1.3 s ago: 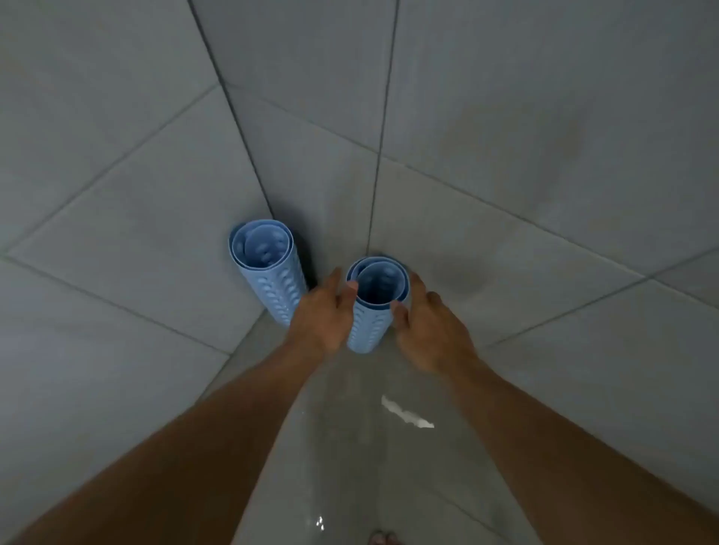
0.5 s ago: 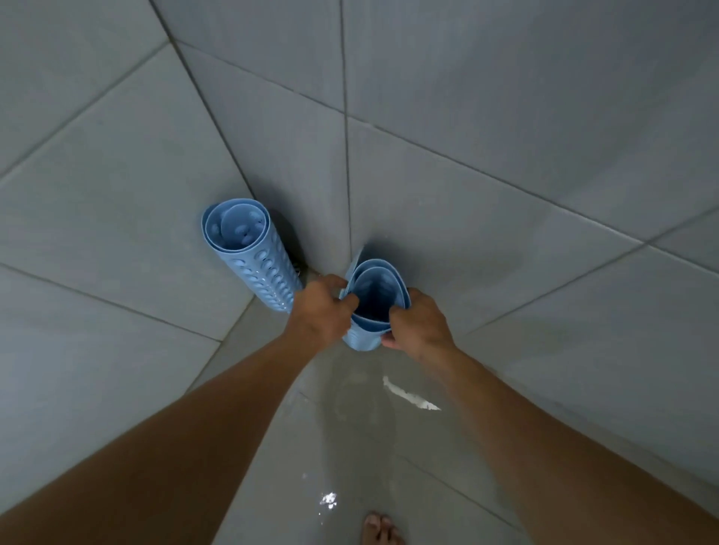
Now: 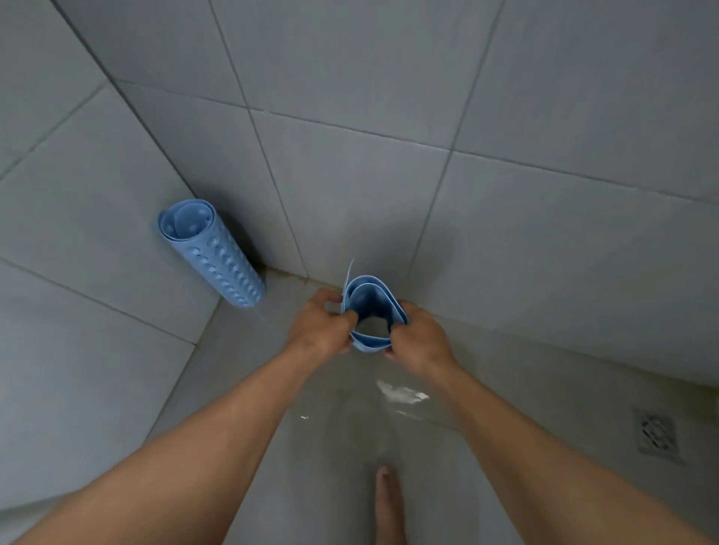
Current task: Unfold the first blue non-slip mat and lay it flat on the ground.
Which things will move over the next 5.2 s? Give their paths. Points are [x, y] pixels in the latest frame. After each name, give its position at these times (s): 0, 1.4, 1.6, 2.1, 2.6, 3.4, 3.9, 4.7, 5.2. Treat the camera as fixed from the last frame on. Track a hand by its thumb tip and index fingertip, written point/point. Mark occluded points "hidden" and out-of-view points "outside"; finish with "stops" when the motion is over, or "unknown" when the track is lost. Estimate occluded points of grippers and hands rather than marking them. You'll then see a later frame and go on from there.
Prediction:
blue non-slip mat: [371, 312] [407, 420] [405, 409] [398, 401] [393, 404] [387, 405] [394, 411] [401, 420] [406, 428]
left hand: [352, 319]/[346, 301] [378, 413]/[389, 434] [381, 405]/[384, 416] [361, 429]/[350, 394] [373, 422]/[370, 396] [366, 420]/[359, 392] [376, 429]/[370, 397] [374, 437]/[365, 405] [398, 455]/[385, 418]
right hand: [398, 334]/[381, 313] [414, 446]/[415, 443] [405, 433]/[422, 433] [399, 436]/[432, 420] [389, 427]/[414, 407] [385, 433]/[407, 403] [395, 440]/[429, 411] [435, 457]/[446, 431] [429, 465]/[454, 434]

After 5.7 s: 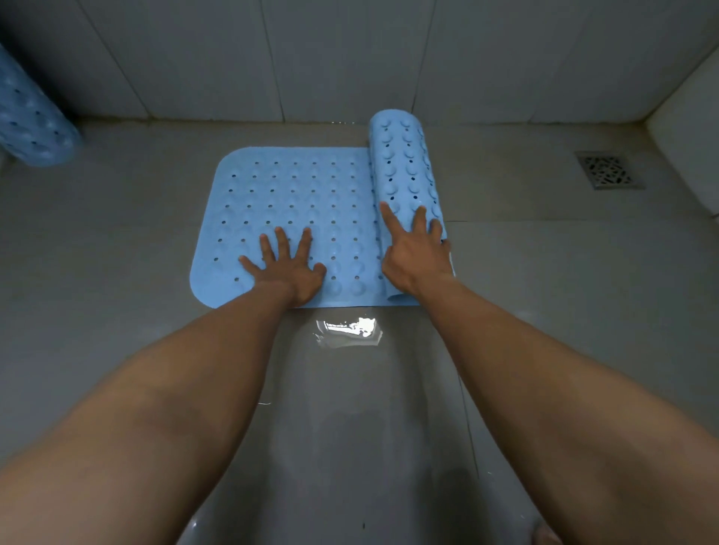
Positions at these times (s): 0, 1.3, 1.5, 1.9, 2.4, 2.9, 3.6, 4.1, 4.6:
blue non-slip mat: [331, 219] [373, 224] [380, 226] [394, 227] [391, 226] [381, 222] stops
left hand: [321, 263]/[304, 230] [443, 257]/[425, 231] [463, 265]/[443, 236] [468, 267]/[449, 238] [473, 267]/[454, 239] [377, 242]/[363, 220] [323, 246]/[303, 220] [294, 208]/[277, 193] [281, 179]/[279, 158]
right hand: [394, 247]/[395, 203] [494, 262]/[507, 223] [499, 257]/[513, 221] [519, 270]/[530, 251] [514, 270]/[526, 245] [433, 249]/[444, 222] [388, 257]/[404, 227] [354, 216]/[368, 194] [312, 177]/[314, 156]

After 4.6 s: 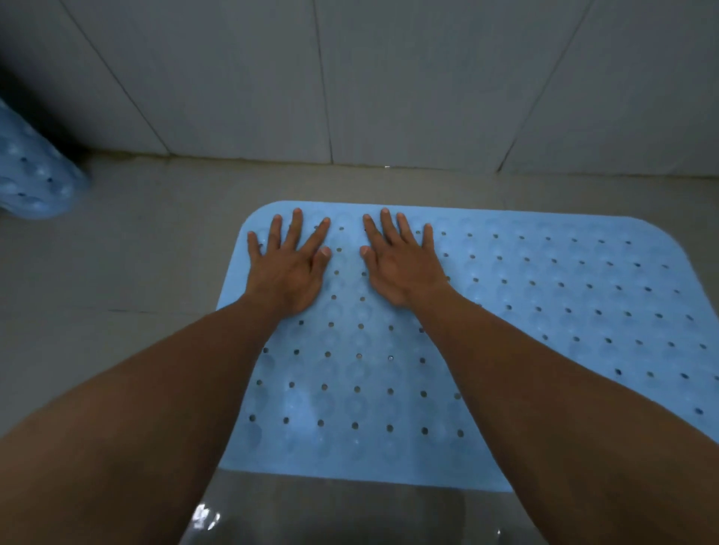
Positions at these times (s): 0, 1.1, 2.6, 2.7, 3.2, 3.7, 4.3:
left hand: [324, 248]/[323, 216] [341, 242]/[330, 214] [527, 269]/[512, 231] [526, 267]/[509, 229] [400, 310]/[381, 265] [305, 341]/[297, 295] [305, 339]/[295, 294]
right hand: [366, 246]/[369, 213] [390, 248]/[395, 210] [564, 265]/[576, 230] [562, 263]/[577, 231] [444, 298]/[464, 257] [342, 340]/[363, 294] [343, 340]/[366, 293]

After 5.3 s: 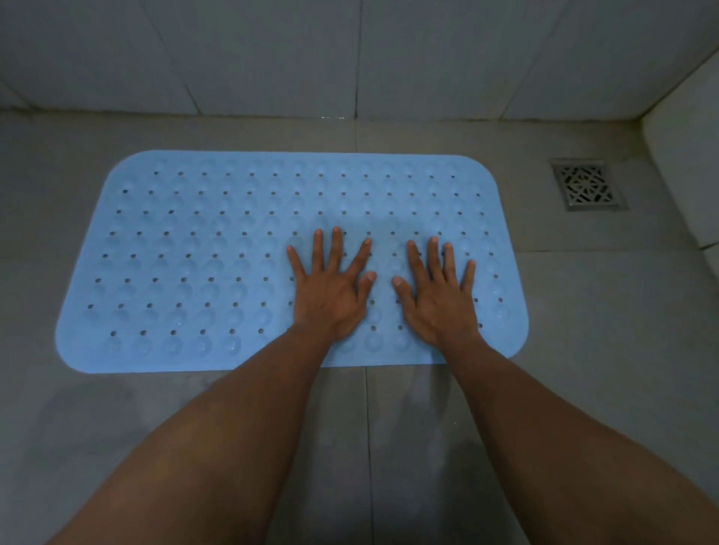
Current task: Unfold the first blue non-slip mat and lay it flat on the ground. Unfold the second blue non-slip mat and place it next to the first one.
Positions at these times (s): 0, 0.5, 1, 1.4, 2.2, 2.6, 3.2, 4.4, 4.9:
blue non-slip mat: outside outside outside outside outside outside outside [81, 331] [191, 415]
left hand: [369, 273]/[364, 239] [371, 273]/[364, 237] [346, 260]/[336, 223] [150, 132]/[133, 90] unknown
right hand: [397, 280]/[414, 245] [400, 278]/[423, 242] [391, 257]/[417, 221] [258, 135]/[282, 87] outside outside outside unknown

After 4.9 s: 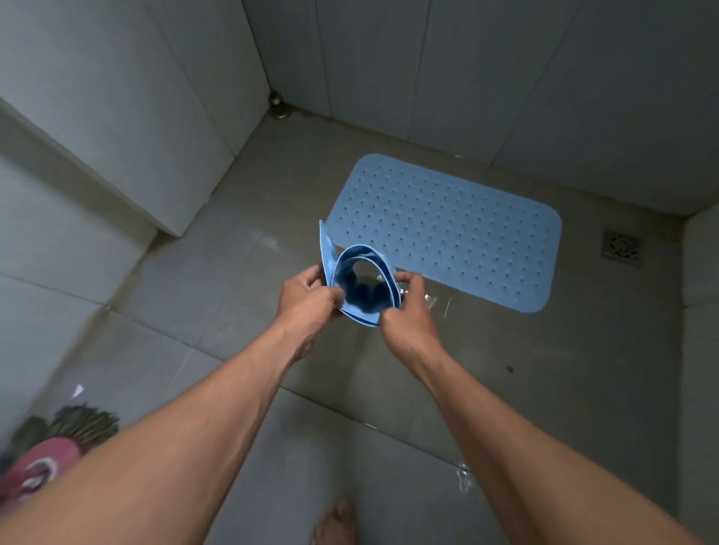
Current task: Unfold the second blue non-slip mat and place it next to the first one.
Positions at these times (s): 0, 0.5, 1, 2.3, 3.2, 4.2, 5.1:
blue non-slip mat: [364, 283] [389, 324] [380, 323] [377, 314] [367, 306] [364, 305] [358, 303]
left hand: [338, 308]/[346, 273] [363, 384]/[360, 339] [336, 389]/[343, 355] [347, 342]/[344, 320] [333, 333]/[324, 308] [333, 332]/[322, 308] [327, 329]/[316, 304]
right hand: [391, 323]/[389, 283] [398, 400]/[408, 366] [370, 359]/[400, 343] [346, 357]/[387, 337] [335, 350]/[365, 326] [352, 357]/[387, 332] [351, 354]/[386, 329]

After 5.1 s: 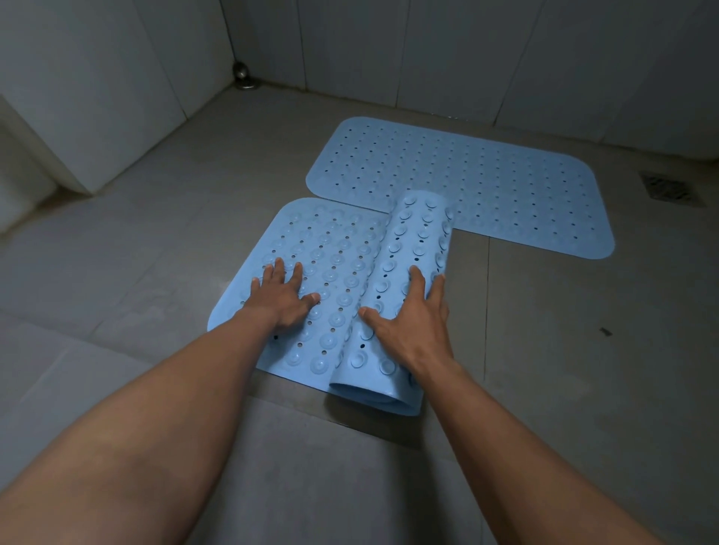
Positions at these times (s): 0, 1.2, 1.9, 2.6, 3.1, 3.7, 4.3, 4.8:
blue non-slip mat: [351, 294] [364, 297] [377, 300] [398, 306] [408, 308] [429, 316] [432, 317] [437, 315]
left hand: [317, 291]/[297, 260] [385, 314]/[373, 278] [393, 309]/[377, 275] [434, 324]/[408, 287] [476, 337]/[445, 294] [541, 363]/[510, 312] [534, 354]/[511, 309] [486, 332]/[466, 293]
right hand: [363, 305]/[416, 263] [394, 304]/[434, 272] [466, 326]/[469, 280] [510, 356]/[548, 309] [522, 355]/[576, 313] [607, 389]/[611, 370] [584, 382]/[597, 348] [551, 370]/[570, 342]

